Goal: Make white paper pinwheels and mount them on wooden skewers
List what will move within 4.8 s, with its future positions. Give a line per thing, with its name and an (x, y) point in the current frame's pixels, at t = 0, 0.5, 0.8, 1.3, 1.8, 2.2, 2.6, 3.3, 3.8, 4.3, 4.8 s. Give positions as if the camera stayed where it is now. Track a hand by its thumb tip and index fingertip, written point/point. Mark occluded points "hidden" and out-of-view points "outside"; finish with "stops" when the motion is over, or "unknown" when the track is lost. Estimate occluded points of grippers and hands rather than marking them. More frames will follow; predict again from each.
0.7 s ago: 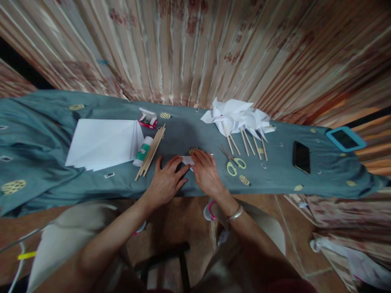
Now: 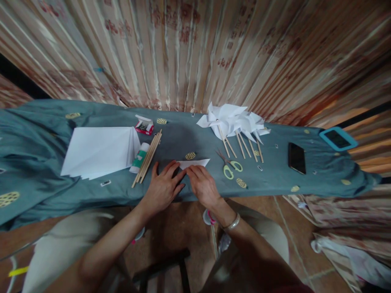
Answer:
left hand: (182, 182)/(187, 171) (182, 182)/(186, 171) (181, 182)/(186, 171) (182, 182)/(187, 172) (180, 181)/(189, 173) (180, 180)/(188, 173) (178, 180)/(186, 172) (180, 180)/(187, 171) (179, 177)/(184, 167) (180, 176)/(181, 164) (179, 176)/(182, 165)
right hand: (190, 177)/(184, 170) (194, 180)/(197, 166) (199, 174)/(200, 166) (195, 173)/(200, 164) (194, 174)/(201, 163) (208, 162)/(207, 156) (195, 172)/(188, 168) (193, 178)/(187, 171) (194, 181)/(188, 175) (205, 178)/(198, 169) (192, 174)/(191, 163)

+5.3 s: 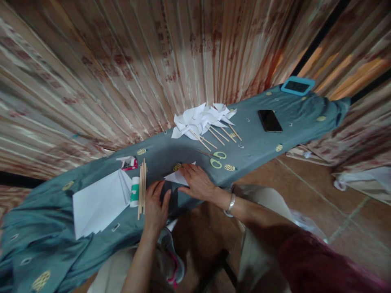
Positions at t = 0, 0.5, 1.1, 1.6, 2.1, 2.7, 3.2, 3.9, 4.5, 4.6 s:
creased white paper square: (179, 177) (178, 165) (156, 172) (166, 188) (173, 183) (168, 174) (160, 176) (155, 179) (134, 174) (129, 168)
green-handled scissors: (214, 158) (214, 158) (214, 158) (214, 158) (214, 158) (214, 158) (214, 158) (214, 159) (186, 181) (186, 187)
left hand: (168, 190)/(166, 181) (174, 182)/(170, 175) (157, 176)/(153, 173) (167, 183)/(163, 181) (167, 179)/(172, 181) (182, 178)/(170, 165) (146, 179)/(146, 172) (135, 182)/(140, 174) (131, 180)/(126, 173) (131, 174)/(118, 165)
right hand: (178, 187)/(179, 169) (186, 166)/(183, 167) (168, 174)/(172, 175) (178, 170)/(176, 173) (181, 169)/(185, 169) (167, 170)/(176, 176) (181, 159)/(187, 167) (217, 163)/(214, 158) (187, 182)/(184, 184) (188, 184)/(183, 190)

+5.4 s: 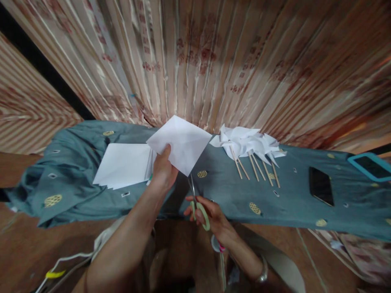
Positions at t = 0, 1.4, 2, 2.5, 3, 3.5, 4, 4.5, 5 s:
green-handled scissors: (196, 203) (196, 193) (198, 194) (197, 193) stops
left hand: (170, 144)/(171, 137) (178, 148)/(179, 141) stops
right hand: (193, 211)/(186, 201) (193, 200)/(186, 193) (194, 200)/(186, 194) (192, 200)/(186, 193) (190, 204)/(186, 193) stops

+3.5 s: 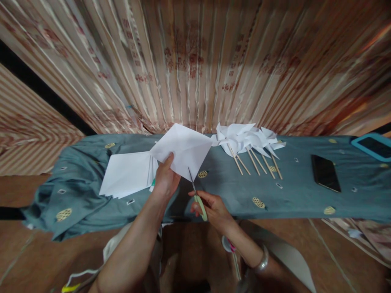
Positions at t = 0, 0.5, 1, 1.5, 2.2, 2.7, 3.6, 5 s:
creased white paper square: (182, 150) (182, 148) (182, 148) (181, 148) (187, 151) (190, 153) (191, 153) (195, 158)
left hand: (174, 152)/(174, 145) (173, 151)/(175, 145) (173, 150)/(175, 145) (173, 150)/(174, 145) (179, 154)/(179, 149) (183, 156)/(182, 152) (185, 157)/(183, 151) (188, 161)/(187, 158)
right hand: (190, 204)/(188, 196) (190, 206)/(187, 196) (190, 206)/(188, 197) (189, 204)/(187, 198) (191, 201)/(189, 196) (191, 199)/(192, 193) (192, 196)/(193, 194) (195, 194)/(195, 193)

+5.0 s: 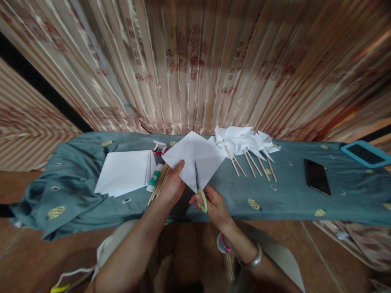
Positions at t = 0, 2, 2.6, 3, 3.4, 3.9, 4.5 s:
creased white paper square: (194, 158) (185, 163) (205, 163) (182, 153) (169, 147) (175, 150) (176, 151)
green-handled scissors: (199, 189) (228, 178) (230, 174) (209, 170) (193, 200) stops
left hand: (187, 161)/(185, 158) (176, 163)/(173, 155) (176, 159)/(193, 158) (170, 155)/(176, 150) (155, 153)/(161, 145) (161, 155)/(168, 147) (162, 155)/(169, 148)
right hand: (193, 194)/(192, 193) (225, 182)/(219, 179) (216, 174)/(219, 174) (200, 173)/(200, 171) (189, 211)/(183, 204) stops

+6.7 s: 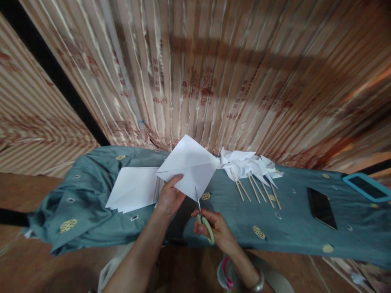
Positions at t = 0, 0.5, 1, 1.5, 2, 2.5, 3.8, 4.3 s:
creased white paper square: (189, 166) (186, 167) (185, 166) (185, 166) (192, 169) (192, 169) (196, 174) (198, 175)
left hand: (183, 175)/(183, 164) (180, 175)/(182, 165) (180, 174)/(182, 165) (180, 174)/(181, 164) (186, 177)/(187, 169) (187, 178)/(187, 171) (191, 181)/(192, 176) (192, 183)/(192, 179)
right hand: (197, 228)/(192, 221) (196, 229)/(190, 220) (191, 227)/(190, 219) (191, 226)/(191, 218) (193, 223)/(192, 216) (192, 221)/(192, 214) (194, 217)/(194, 213) (195, 216)/(197, 220)

